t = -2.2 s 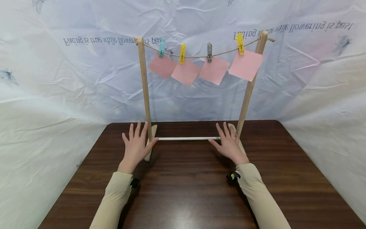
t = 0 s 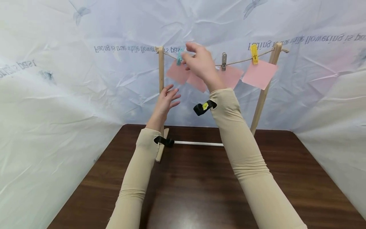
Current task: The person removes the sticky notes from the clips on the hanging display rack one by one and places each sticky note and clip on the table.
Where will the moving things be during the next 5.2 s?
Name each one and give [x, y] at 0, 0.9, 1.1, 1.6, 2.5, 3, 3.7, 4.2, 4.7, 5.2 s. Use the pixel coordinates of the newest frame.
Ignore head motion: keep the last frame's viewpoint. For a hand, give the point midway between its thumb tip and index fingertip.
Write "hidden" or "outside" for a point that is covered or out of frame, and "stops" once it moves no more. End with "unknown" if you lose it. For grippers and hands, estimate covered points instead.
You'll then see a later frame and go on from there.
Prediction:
pink sticky note: [178, 73] [177, 76] [177, 77] [178, 76] [170, 77] [162, 87] [135, 105] [141, 123] [146, 136] [146, 141]
light blue clothespin: [180, 57] [179, 60] [179, 61] [182, 58] [187, 56] [210, 74] [272, 99] [275, 125] [270, 140] [268, 148]
left hand: [176, 86] [179, 84] [180, 84] [181, 84] [168, 84] [158, 95] [130, 110] [134, 127] [138, 139] [138, 143]
right hand: [185, 45] [178, 49] [178, 49] [183, 46] [193, 43] [214, 61] [277, 87] [279, 115] [272, 132] [270, 141]

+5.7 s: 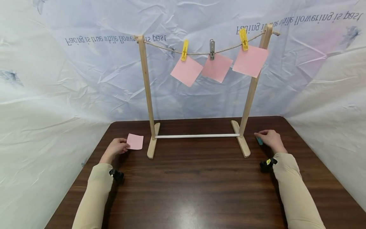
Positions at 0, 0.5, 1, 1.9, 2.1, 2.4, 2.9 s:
left hand: [128, 145] [130, 145] [130, 145] [130, 139] [131, 132] [136, 118] [146, 108]
right hand: [260, 134] [259, 136] [258, 135] [262, 120] [265, 106] [271, 82] [268, 58]

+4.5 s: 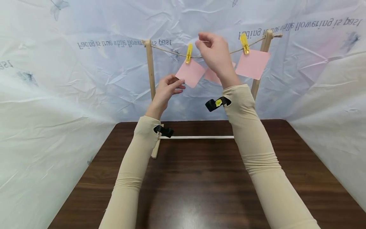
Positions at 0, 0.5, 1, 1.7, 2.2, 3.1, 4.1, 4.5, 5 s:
pink sticky note: [190, 73] [189, 75] [190, 76] [190, 76] [190, 75] [191, 76] [173, 79] [148, 83] [119, 97]
yellow clothespin: [189, 53] [188, 57] [187, 58] [188, 58] [189, 57] [192, 49] [206, 57] [229, 63] [271, 70]
left hand: [184, 78] [185, 81] [185, 81] [186, 81] [186, 81] [185, 83] [166, 85] [141, 90] [111, 103]
right hand: [199, 35] [190, 47] [187, 49] [187, 49] [190, 49] [195, 41] [210, 48] [233, 54] [279, 62]

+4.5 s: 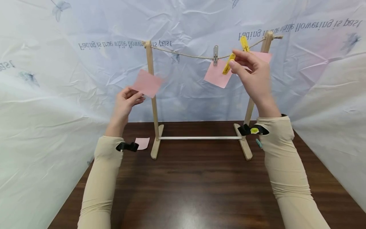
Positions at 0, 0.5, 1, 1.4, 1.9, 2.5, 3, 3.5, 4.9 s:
pink sticky note: [148, 84] [122, 96] [128, 112] [139, 123] [147, 139] [143, 151] [141, 153] [141, 153] [133, 158]
yellow clothespin: [229, 64] [270, 71] [293, 90] [295, 109] [285, 126] [276, 139] [274, 142] stops
left hand: [141, 90] [112, 103] [111, 113] [118, 126] [127, 143] [129, 155] [127, 159] [126, 161] [124, 139]
right hand: [233, 55] [279, 63] [304, 83] [302, 104] [289, 120] [281, 134] [278, 139] [275, 139] [281, 121]

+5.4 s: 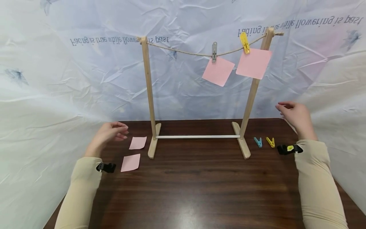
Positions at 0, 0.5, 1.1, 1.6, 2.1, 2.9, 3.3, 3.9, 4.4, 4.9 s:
left hand: [126, 128] [148, 112] [182, 94] [201, 78] [208, 77] [205, 76] [205, 77] [204, 77] [202, 74] [201, 76]
right hand: [281, 103] [284, 79] [272, 49] [245, 34] [230, 32] [215, 42] [214, 43] [214, 45] [215, 44] [217, 40]

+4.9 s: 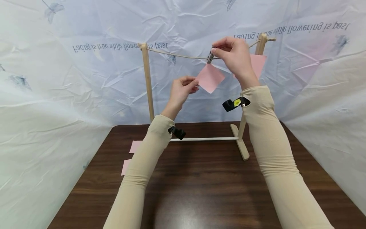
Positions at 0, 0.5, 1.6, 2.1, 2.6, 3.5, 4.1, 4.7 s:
pink sticky note: [210, 78] [206, 80] [148, 96] [114, 99] [107, 105] [112, 127] [119, 135] [121, 141]
gray clothespin: [211, 56] [215, 47] [268, 77] [278, 88] [273, 101] [265, 128] [265, 148] [264, 155]
left hand: [199, 79] [195, 80] [136, 90] [101, 96] [94, 106] [103, 133] [111, 141] [113, 147]
right hand: [214, 45] [220, 38] [272, 65] [282, 78] [276, 92] [266, 121] [266, 140] [263, 153]

